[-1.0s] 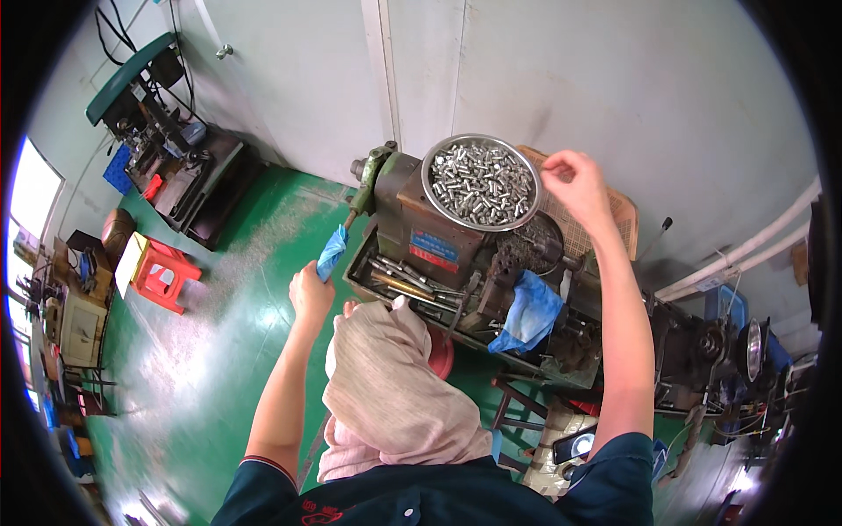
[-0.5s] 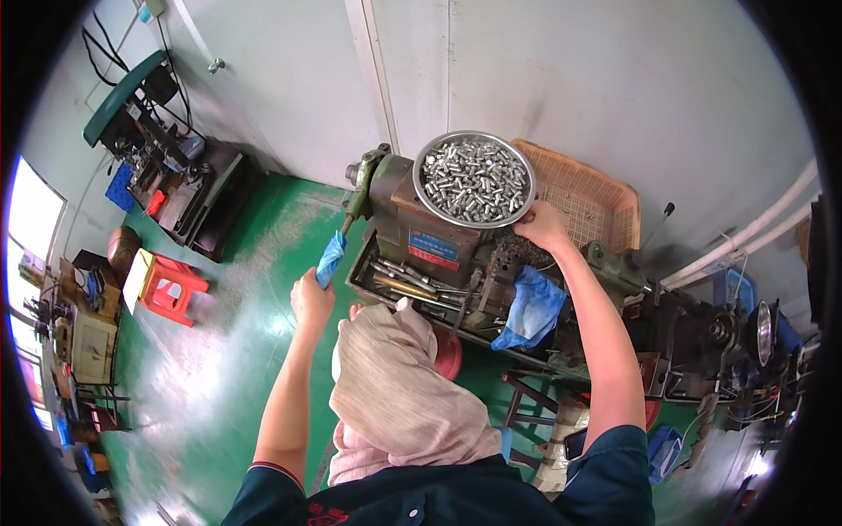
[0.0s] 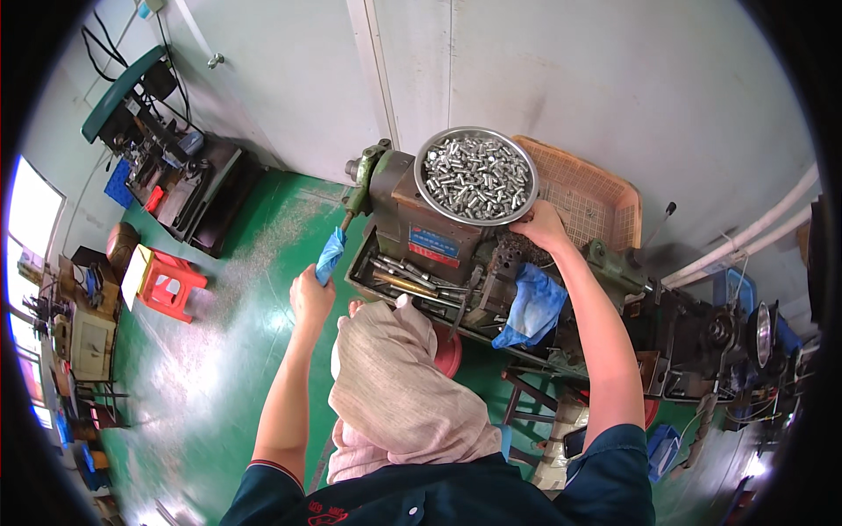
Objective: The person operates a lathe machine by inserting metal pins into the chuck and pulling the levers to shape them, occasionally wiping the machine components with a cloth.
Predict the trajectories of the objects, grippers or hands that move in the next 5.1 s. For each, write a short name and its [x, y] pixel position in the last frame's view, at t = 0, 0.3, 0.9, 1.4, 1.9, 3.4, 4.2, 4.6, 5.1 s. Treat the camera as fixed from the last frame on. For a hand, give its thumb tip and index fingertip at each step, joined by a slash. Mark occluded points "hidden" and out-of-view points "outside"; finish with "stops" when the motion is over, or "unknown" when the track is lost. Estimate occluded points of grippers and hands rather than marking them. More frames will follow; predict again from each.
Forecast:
lathe lever with blue-wrapped handle: [333, 250] [335, 249] [310, 237] [307, 237] [307, 237] [308, 236] [332, 252] stops
metal lever with black knob: [666, 214] [666, 214] [668, 217] [667, 289] [663, 291] [662, 208] stops
left hand: [327, 278]/[320, 276] [326, 278]/[320, 273] [290, 264]/[292, 258] [290, 263]/[290, 259] [290, 263]/[291, 259] [289, 263]/[290, 257] [326, 280]/[320, 275] [323, 276]/[316, 270] [322, 274]/[316, 272]
right hand: [514, 230]/[513, 220] [512, 227]/[510, 214] [637, 213]/[643, 214] [674, 294]/[684, 309] [670, 302]/[680, 319] [588, 211]/[595, 202] [531, 220]/[532, 213] [659, 294]/[664, 293] [602, 333]/[610, 336]

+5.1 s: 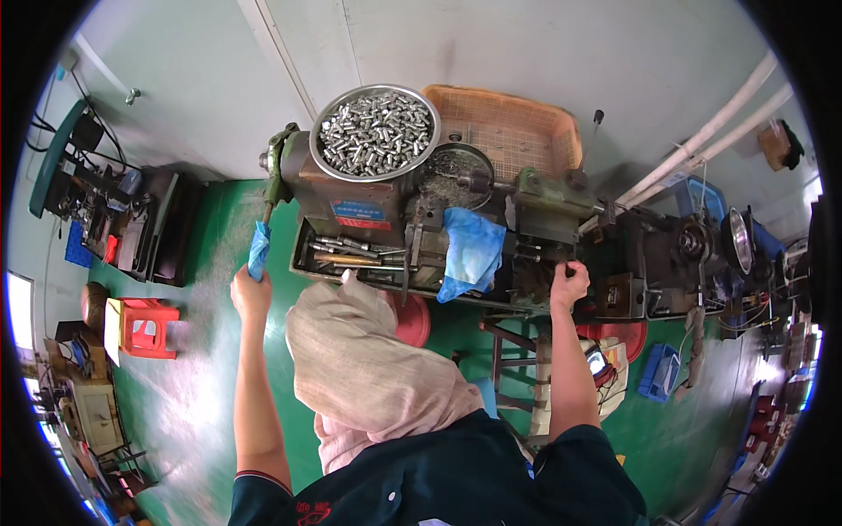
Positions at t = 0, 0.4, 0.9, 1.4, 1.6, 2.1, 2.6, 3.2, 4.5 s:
dark brown rag: [539, 277] [572, 274] [580, 279] [558, 197] [506, 165] [463, 133] [481, 138] [541, 138] hidden
right hand: [563, 264]/[572, 265] [600, 270]/[601, 257] [610, 270]/[597, 262] [562, 180]/[563, 175] [499, 154]/[506, 153] [479, 140]/[483, 125] [495, 150]/[498, 129] [553, 141]/[560, 119] [486, 137]/[491, 131]

